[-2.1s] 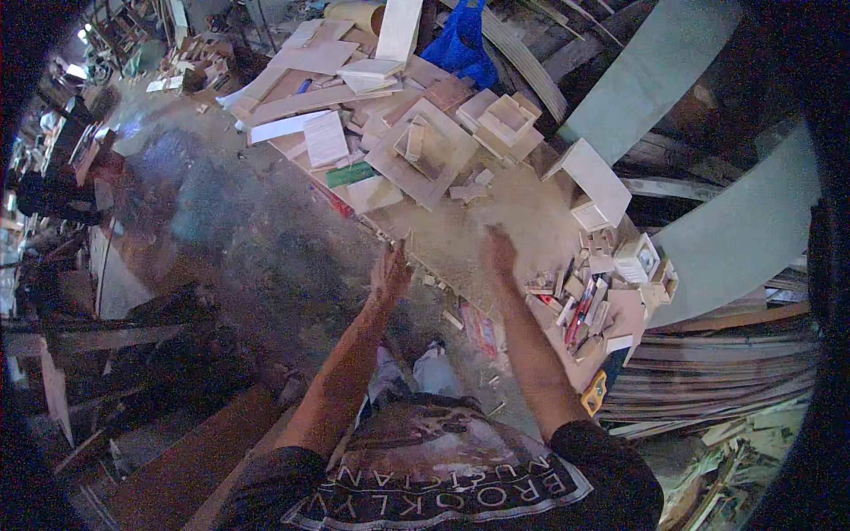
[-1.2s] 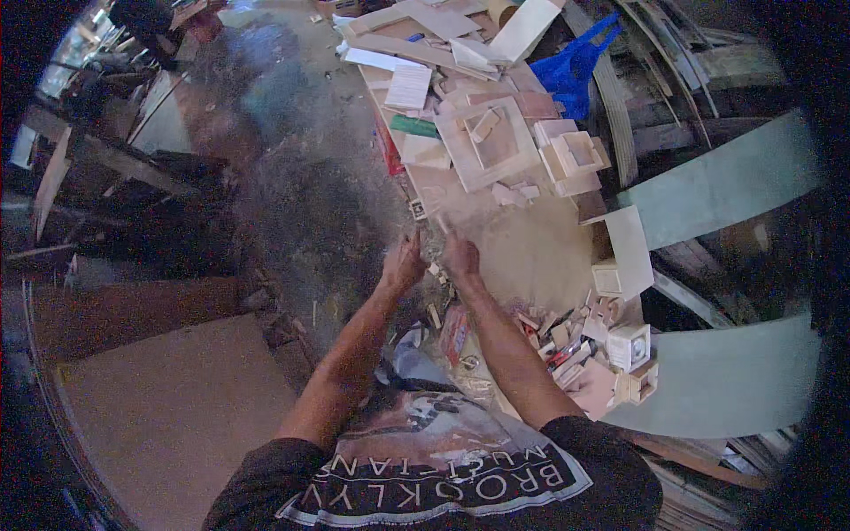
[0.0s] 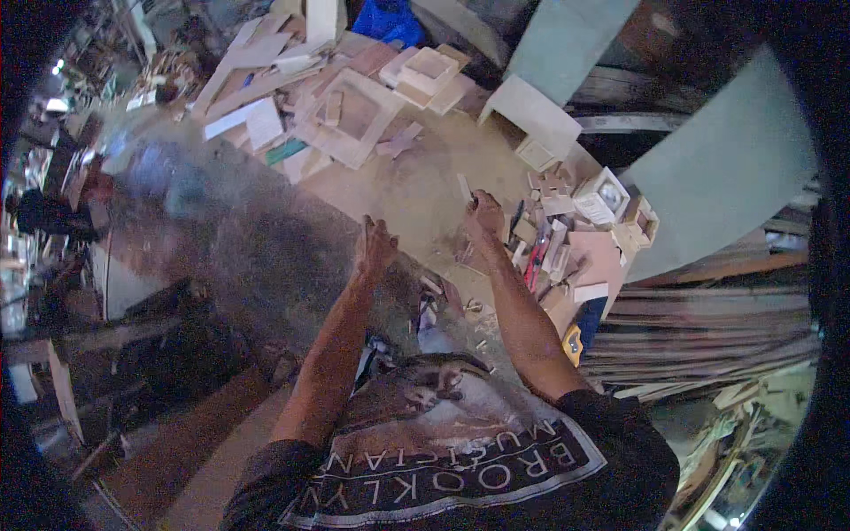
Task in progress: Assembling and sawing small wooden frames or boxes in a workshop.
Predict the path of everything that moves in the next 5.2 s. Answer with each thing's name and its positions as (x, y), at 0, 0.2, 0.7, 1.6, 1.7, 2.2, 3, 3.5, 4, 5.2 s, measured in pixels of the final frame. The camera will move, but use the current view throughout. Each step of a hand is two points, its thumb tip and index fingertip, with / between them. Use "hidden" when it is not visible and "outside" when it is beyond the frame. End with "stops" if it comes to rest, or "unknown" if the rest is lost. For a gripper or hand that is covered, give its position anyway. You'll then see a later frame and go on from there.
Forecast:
short pale wood strip: (465, 187) (500, 200) (460, 214) (433, 256) (440, 286) (470, 242) (492, 236) (491, 204) (417, 236) (435, 174)
left hand: (393, 240)/(382, 225) (432, 242)/(433, 225) (426, 182)/(431, 176) (407, 221)/(432, 209) (414, 220)/(438, 209) (418, 212)/(441, 206) (425, 204)/(442, 193) (410, 195)/(425, 178) (396, 223)/(419, 211) (394, 154)/(394, 124)
right hand: (473, 199)/(476, 196) (496, 205)/(499, 205) (446, 214)/(445, 221) (427, 255)/(421, 266) (434, 267)/(426, 275) (458, 243)/(455, 251) (468, 230)/(474, 236) (487, 207)/(489, 205) (416, 257)/(419, 246) (420, 182)/(444, 158)

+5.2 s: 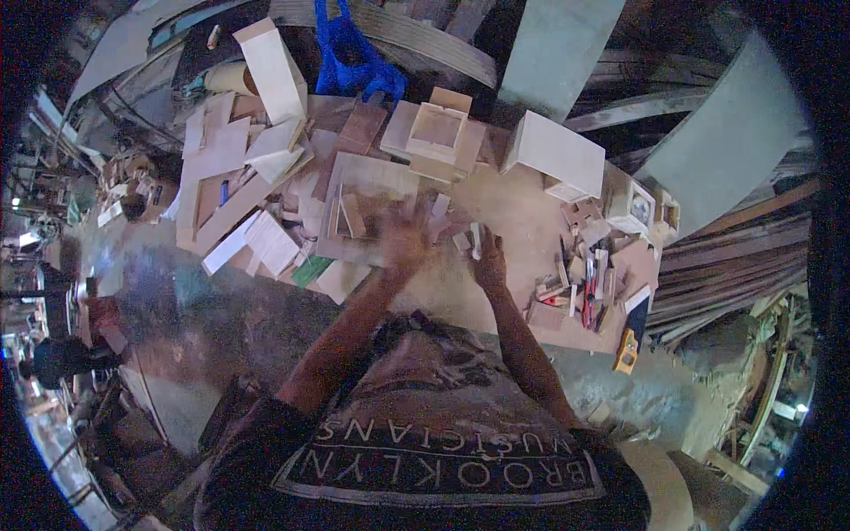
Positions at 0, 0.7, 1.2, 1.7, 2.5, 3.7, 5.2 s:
small square plywood base: (372, 215) (372, 215) (372, 215) hidden hidden (501, 252) (498, 263)
short pale wood strip: (475, 240) hidden hidden hidden hidden hidden (456, 251)
small tan wood block: (351, 215) (350, 208) (362, 205) (344, 222) (456, 242) (451, 253) hidden
left hand: (428, 235)/(418, 203) (363, 221)/(337, 202) (378, 224)/(346, 202) (370, 238)/(348, 210) (461, 261)/(446, 234) (425, 274)/(423, 256) (426, 287)/(434, 271)
right hand: (462, 252)/(480, 222) (460, 222)/(470, 214) (423, 213)/(425, 206) (365, 164)/(364, 146) (594, 298)/(612, 297) (517, 279)/(517, 264) (466, 264)/(471, 254)

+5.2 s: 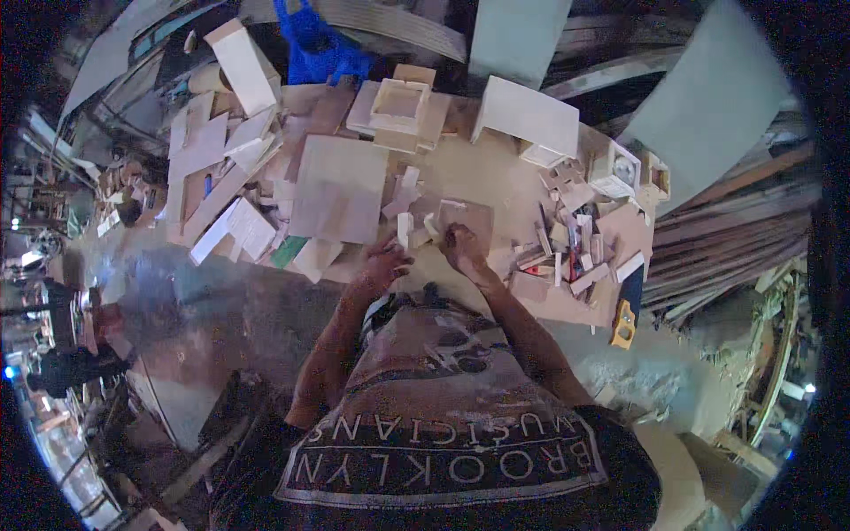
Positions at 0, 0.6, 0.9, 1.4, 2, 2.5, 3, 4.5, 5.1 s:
short pale wood strip: (433, 226) (472, 209) stops
small wood side piece: (404, 230) (423, 225) (443, 213) (444, 218) stops
left hand: (401, 261)/(408, 244) (419, 247)/(418, 231) (441, 235)/(436, 227) (441, 240)/(435, 240) (440, 236)/(432, 234) (424, 234)/(422, 235) (438, 228)/(429, 220) (440, 233)/(434, 232) (390, 256)/(387, 242)
right hand: (445, 238)/(449, 228) (490, 214)/(489, 204) (483, 215)/(482, 203) (480, 216)/(478, 202) (478, 215)/(476, 200) (483, 216)/(482, 199) (479, 211)/(481, 196) (483, 224)/(484, 207) (490, 230)/(497, 208)

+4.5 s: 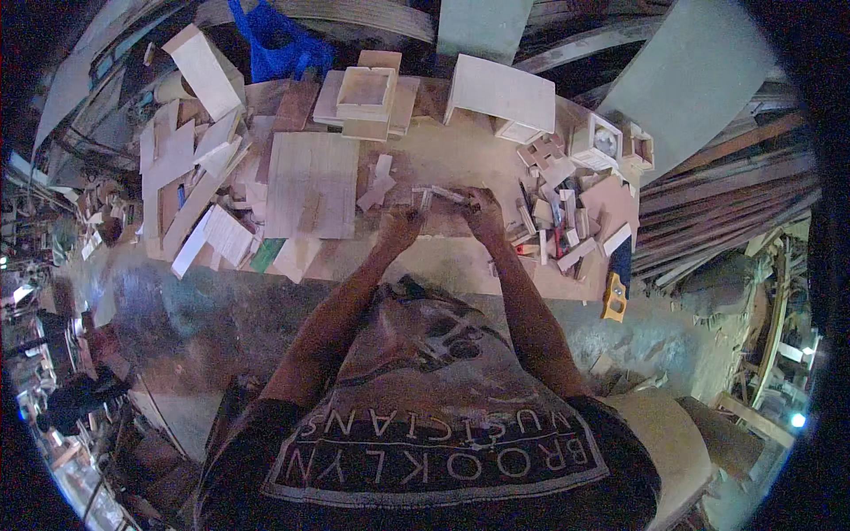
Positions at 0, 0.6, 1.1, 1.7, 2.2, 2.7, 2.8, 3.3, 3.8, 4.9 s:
small tan wood block: hidden (390, 231) (415, 255) (419, 248) (470, 226) (467, 210) (467, 209) (467, 207) (466, 207) (463, 201)
left hand: (420, 218)/(413, 218) (370, 247)/(366, 234) (379, 249)/(378, 248) (398, 253)/(392, 242) (438, 202)/(444, 187) (429, 201)/(437, 195) (433, 200)/(441, 194) (431, 207)/(434, 196) (443, 208)/(440, 187) (427, 215)/(422, 195)
right hand: (463, 206)/(462, 189) (470, 212)/(476, 189) (428, 253)/(425, 229) (440, 273)/(433, 255) (471, 231)/(472, 222) (465, 221)/(470, 205) (466, 221)/(471, 204) (468, 222)/(470, 202) (464, 220)/(472, 204) (452, 202)/(455, 184)

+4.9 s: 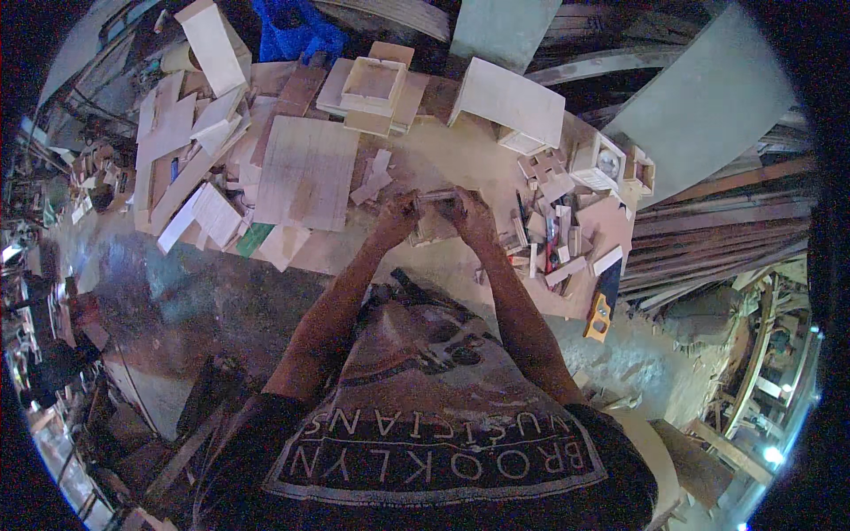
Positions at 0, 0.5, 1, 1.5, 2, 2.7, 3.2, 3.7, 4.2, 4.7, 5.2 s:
flat brown wood strip: (300, 199) (300, 199) (342, 212) (391, 227) (432, 250) (442, 232) stops
left hand: (420, 215)/(417, 194) (416, 210)/(410, 186) (308, 200)/(294, 189) (386, 239)/(374, 208) (418, 258)/(415, 239) (422, 243)/(425, 220) (422, 238)/(424, 225) (419, 239)/(425, 226) (419, 209)/(405, 186) (418, 213)/(412, 194) (411, 216)/(402, 201)
right hand: (447, 206)/(452, 187) (443, 210)/(460, 182) (478, 215)/(493, 192) (452, 244)/(458, 222) (449, 251)/(452, 239) (458, 238)/(457, 225) (465, 238)/(469, 210) (468, 233)/(468, 209) (464, 229)/(469, 209) (465, 222)/(466, 207) (472, 225)/(474, 209)

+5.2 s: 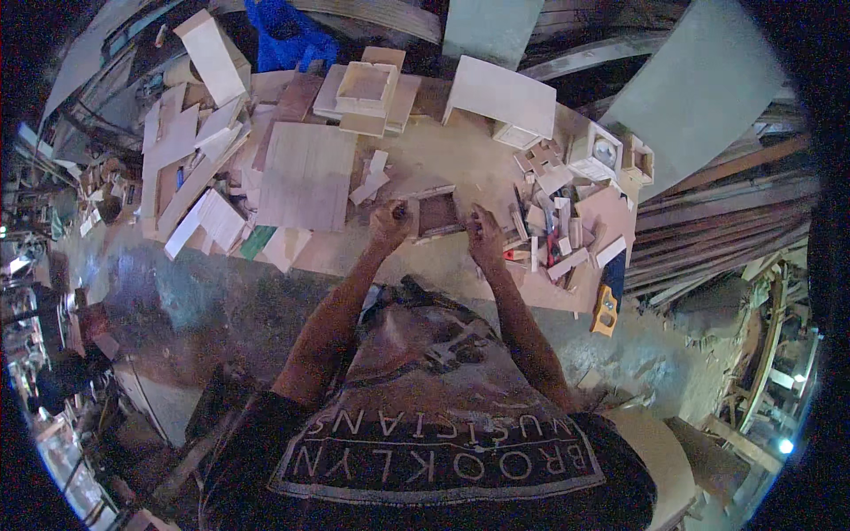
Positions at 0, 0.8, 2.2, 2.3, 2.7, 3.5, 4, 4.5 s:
hand saw with yellow handle: (610, 295) (610, 295) (610, 287) (612, 289) (628, 315) (642, 348) (621, 325) (625, 329)
small wood side piece: (412, 218) (407, 222) (584, 284) (583, 281) (588, 280) (604, 286) (599, 293) (601, 294)
left hand: (411, 215)/(401, 201) (407, 237)/(404, 220) (562, 301)/(568, 288) (567, 297)/(572, 282) (570, 291)/(585, 268) (594, 288)/(598, 279) (592, 293)/(592, 286) (599, 286)/(595, 279)
right hand: (471, 221)/(473, 206) (415, 226)/(414, 204) (583, 320)/(603, 304) (585, 319)/(605, 304) (604, 348)/(615, 336) (612, 381)/(612, 369) (589, 355)/(589, 346) (592, 358)/(592, 351)

